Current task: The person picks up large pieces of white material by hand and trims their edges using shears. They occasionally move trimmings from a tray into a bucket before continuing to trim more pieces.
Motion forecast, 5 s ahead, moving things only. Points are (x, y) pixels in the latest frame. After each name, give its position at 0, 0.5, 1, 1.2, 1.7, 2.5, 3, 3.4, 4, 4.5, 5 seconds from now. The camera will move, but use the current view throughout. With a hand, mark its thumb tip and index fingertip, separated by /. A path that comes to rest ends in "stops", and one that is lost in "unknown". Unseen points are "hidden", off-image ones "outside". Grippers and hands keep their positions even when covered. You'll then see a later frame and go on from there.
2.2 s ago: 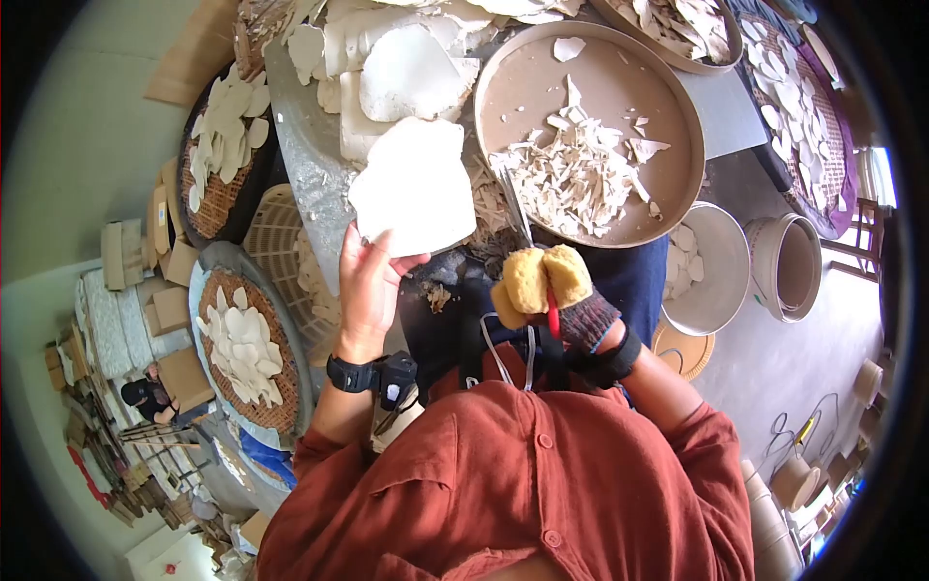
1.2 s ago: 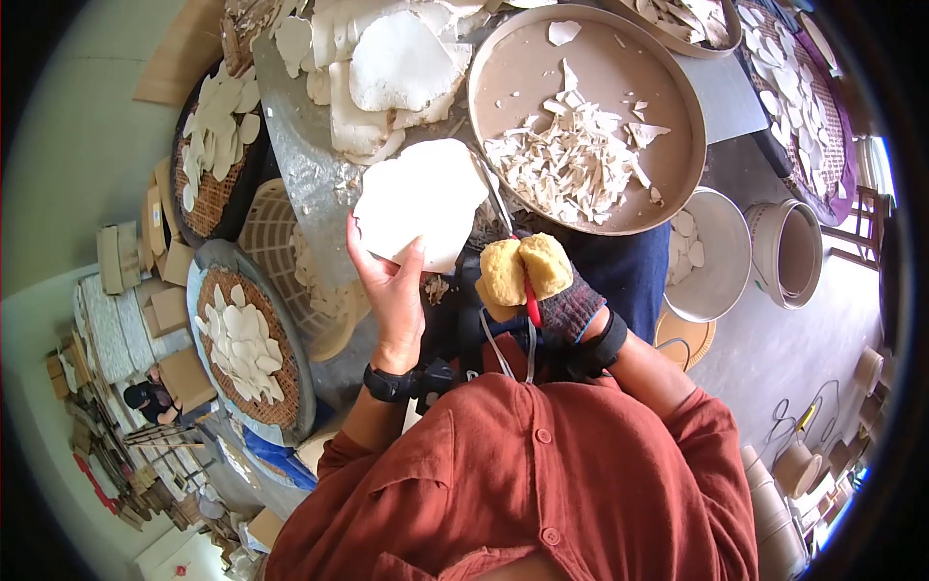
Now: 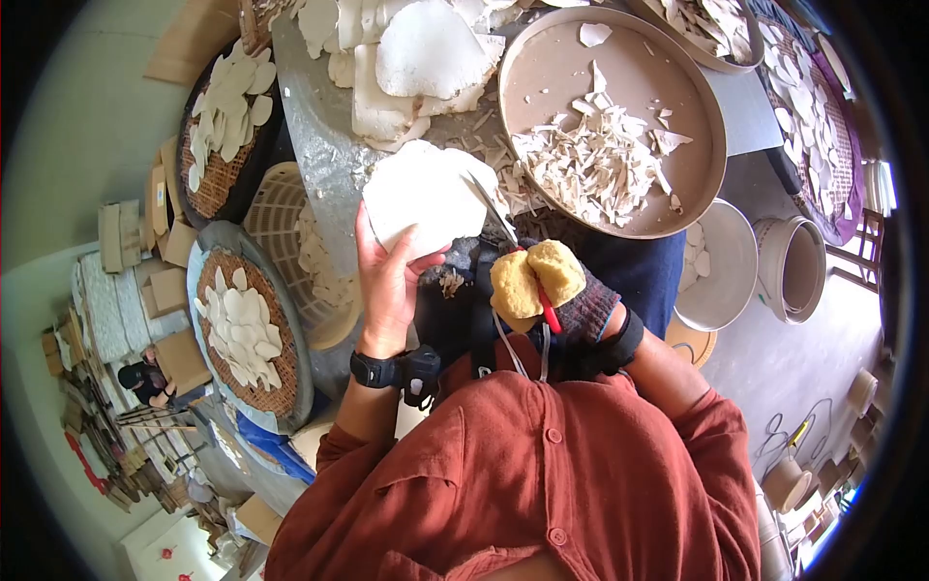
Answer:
shears with yellow padded handles: (524, 257) (518, 255) (524, 257) (525, 265) (526, 255) (522, 240) (522, 240) (524, 243) (528, 241) (521, 259) (548, 263)
large white slice with wavy edges: (425, 196) (424, 194) (406, 186) (396, 191) (424, 201) (442, 202) (439, 203) (435, 205) (448, 223) (416, 243) (237, 152)
left hand: (415, 229)/(374, 195) (415, 225)/(378, 191) (390, 225)/(383, 194) (376, 209)/(380, 204) (402, 216)/(408, 212) (416, 224)/(389, 192) (424, 214)/(397, 176) (419, 211)/(403, 167) (431, 227)/(426, 170) (406, 242)/(415, 183) (238, 192)/(239, 177)
right hand: (514, 293)/(499, 279) (505, 283)/(495, 273) (530, 284)/(513, 269) (527, 284)/(514, 279) (541, 265)/(516, 260) (510, 273)/(499, 251) (514, 278)/(502, 258) (514, 293)/(501, 263) (524, 269)/(509, 258) (520, 281)/(509, 282) (554, 278)/(537, 278)

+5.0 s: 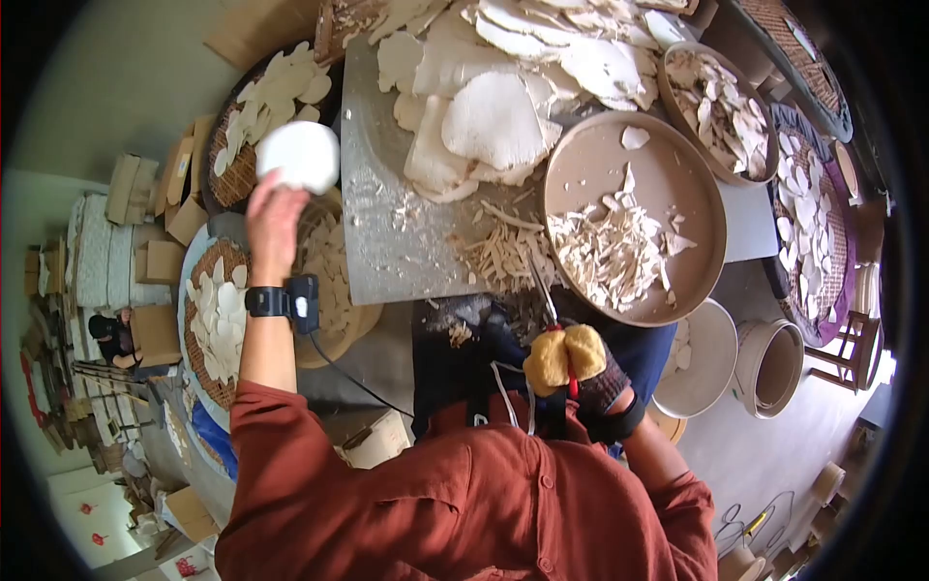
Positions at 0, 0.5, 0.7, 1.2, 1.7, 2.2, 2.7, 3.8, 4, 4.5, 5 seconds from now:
shears with yellow padded handles: (557, 333) (526, 341) (528, 343) (547, 321) (538, 305) (542, 307) (546, 307) (547, 297) stops
large rounded white slice: (492, 121) (493, 120) (495, 116) (424, 211) (475, 258) (479, 260) (478, 271) (471, 233) stops
left hand: (291, 195)/(293, 181) (479, 150)/(439, 119) (467, 137)/(438, 113) (407, 228)/(387, 190) (463, 282)/(412, 237) (476, 287)/(429, 239) (467, 289)/(437, 228) (447, 260)/(412, 234) (458, 259)/(422, 225) (467, 256)/(425, 220) (461, 260)/(420, 213)
right hand: (560, 346)/(545, 344) (519, 377)/(514, 348) (528, 357)/(517, 347) (553, 338)/(532, 330) (512, 335)/(512, 314) (512, 342)/(515, 317) (518, 336)/(518, 317) (534, 322)/(524, 305) (525, 321)/(520, 307) (526, 322)/(520, 312) (536, 321)/(526, 310)

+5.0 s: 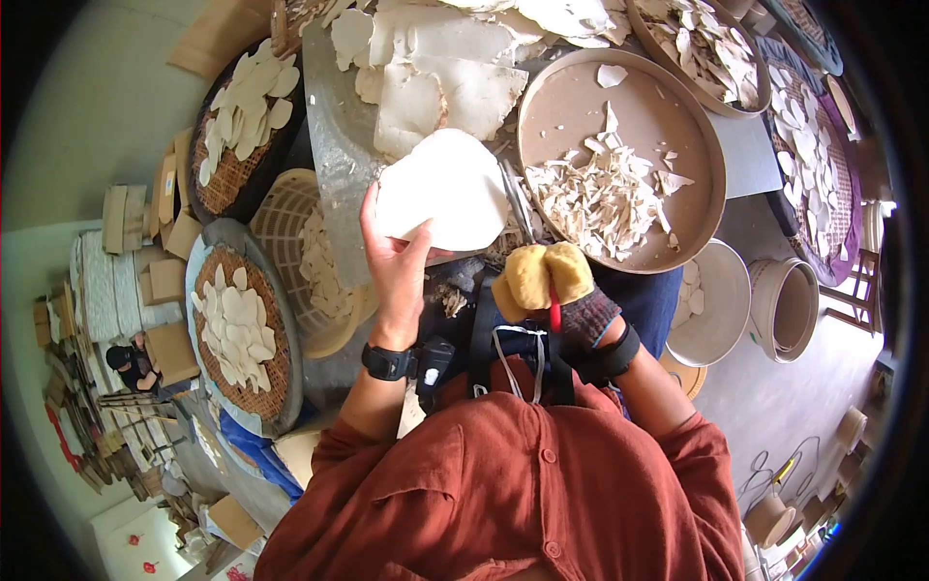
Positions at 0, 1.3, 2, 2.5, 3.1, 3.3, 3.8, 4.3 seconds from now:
shears with yellow padded handles: (536, 254) (520, 289) (505, 293) (503, 291) (523, 259) (521, 262) (514, 270) (516, 274)
large rounded white slice: (441, 192) (446, 206) (422, 214) (420, 217) (449, 240) (459, 250) (432, 229) (436, 235)
small half-round white piece: hidden hidden hidden (471, 182) (452, 179) stops
left hand: (434, 226)/(386, 185) (411, 219)/(415, 201) (402, 218)/(405, 223) (415, 216)/(416, 210) (444, 276)/(416, 232) (451, 282)/(422, 236) (419, 253)/(396, 217) (420, 252)/(407, 218)
right hand: (526, 280)/(514, 270) (517, 320)/(507, 305) (508, 325)/(483, 309) (490, 333)/(483, 311) (499, 291)/(492, 277) (498, 291)/(496, 273) (493, 313)/(488, 289) (500, 305)/(493, 294)

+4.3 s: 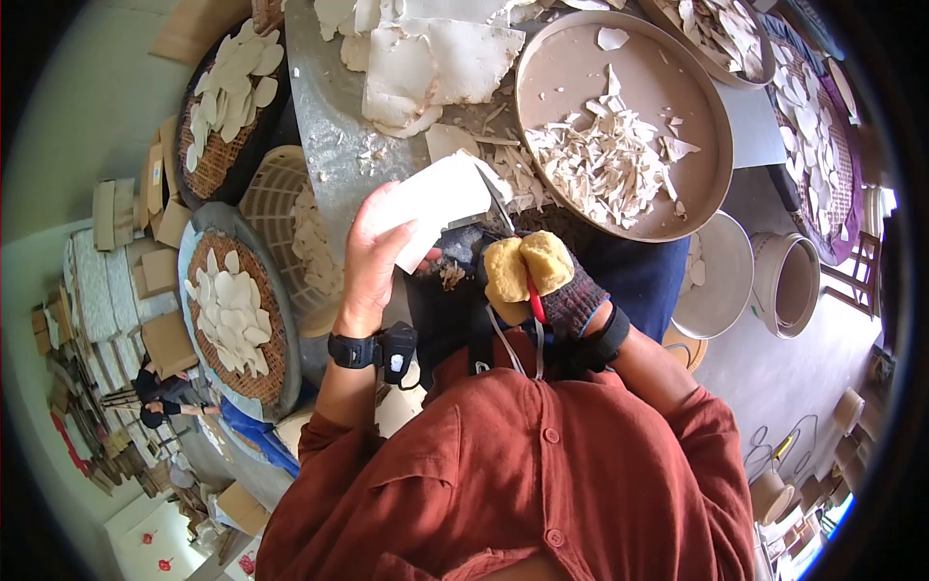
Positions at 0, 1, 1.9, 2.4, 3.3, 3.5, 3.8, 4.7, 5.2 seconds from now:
shears with yellow padded handles: (518, 243) (499, 231) (510, 241) (498, 263) (479, 306) (469, 309) (472, 315) (503, 299) (524, 262)
large rounded white slice: (431, 203) (391, 178) (396, 199) (302, 239) hidden hidden hidden hidden hidden
white slice with brown curved edge: (399, 78) (399, 78) (399, 78) (399, 78) (399, 78) (399, 78) (399, 78) (416, 108) (396, 125)
small half-round white piece: (450, 141) (450, 141) (450, 141) (450, 141) (308, 368) hidden hidden hidden hidden
left hand: (415, 222)/(400, 186) (370, 185)/(351, 152) (352, 241)/(359, 215) (280, 266)/(270, 244) (323, 374)/(328, 373) (292, 368)/(298, 353) (356, 132)/(345, 116) (412, 111)/(382, 61) (357, 144)/(355, 131)
right hand: (502, 276)/(494, 264) (493, 289)/(482, 262) (509, 293)/(491, 261) (497, 297)/(486, 289) (480, 336)/(468, 315) (479, 336)/(463, 321) (471, 332)/(457, 318) (503, 328)/(491, 290) (523, 281)/(512, 271)

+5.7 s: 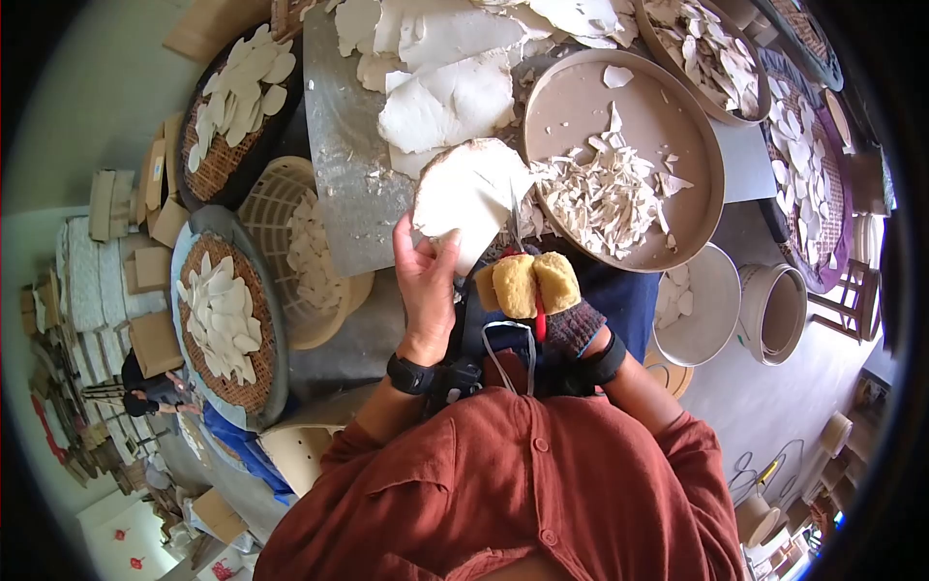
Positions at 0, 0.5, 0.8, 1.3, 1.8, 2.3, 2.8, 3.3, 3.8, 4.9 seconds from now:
shears with yellow padded handles: (525, 260) (519, 264) (518, 260) (505, 252) (513, 255) (508, 267) (514, 261) (513, 265) (518, 266) (513, 276)
white slice with brown curved edge: (469, 199) (464, 192) (466, 200) (460, 208) (446, 232) (425, 210) (437, 208) (438, 208) (444, 211) (411, 192)
left hand: (453, 233)/(423, 205) (447, 215)/(416, 174) (447, 218)/(422, 176) (436, 226)/(418, 186) (443, 248)/(429, 196) (430, 224)/(395, 199) (446, 220)/(417, 188) (444, 222)/(420, 183) (447, 228)/(425, 182) (404, 205)/(413, 199)
right hand: (516, 288)/(504, 270) (503, 300)/(495, 278) (507, 307)/(498, 276) (502, 269)/(483, 270) (511, 269)/(495, 272) (497, 304)/(488, 284) (502, 303)/(493, 278) (503, 316)/(493, 284) (508, 305)/(500, 281) (507, 318)/(498, 302)

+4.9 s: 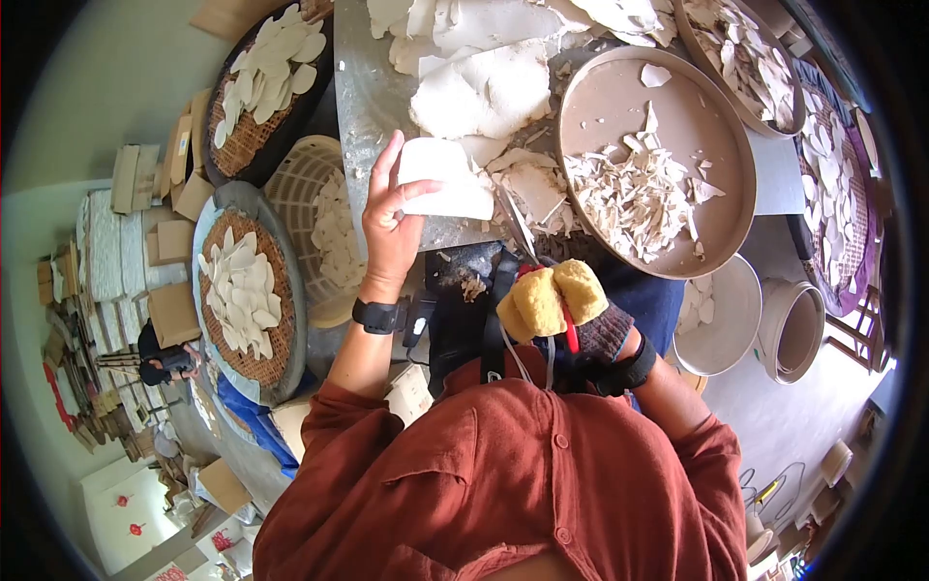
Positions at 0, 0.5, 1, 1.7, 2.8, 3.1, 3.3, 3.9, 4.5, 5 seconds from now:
shears with yellow padded handles: (540, 272) (541, 270) (549, 266) (531, 278) (524, 343) (570, 270) (557, 266) (545, 267) (549, 265) (542, 259)
white slice with brown curved edge: (441, 180) (463, 189) (456, 169) (445, 204) hidden hidden hidden hidden hidden hidden
small white piece with brown edge: (531, 186) (531, 186) (531, 186) (531, 186) (524, 168) (487, 173) (511, 211) (489, 190) (496, 195) (497, 192)
left hand: (434, 193)/(443, 188) (451, 199)/(464, 197) (447, 202)/(442, 183) (429, 204)/(404, 181) (510, 190)/(511, 169) (467, 183)/(467, 158) (485, 217)/(486, 187) (488, 193)/(464, 166) (496, 198)/(476, 167) (491, 198)/(479, 177)
right hand: (531, 314)/(523, 297) (537, 309)/(526, 286) (553, 275)/(532, 276) (552, 289)/(521, 290) (518, 355)/(520, 327) (552, 300)/(541, 290) (564, 284)/(543, 271) (522, 313)/(516, 287) (538, 291)/(526, 279) (521, 302)/(515, 279)

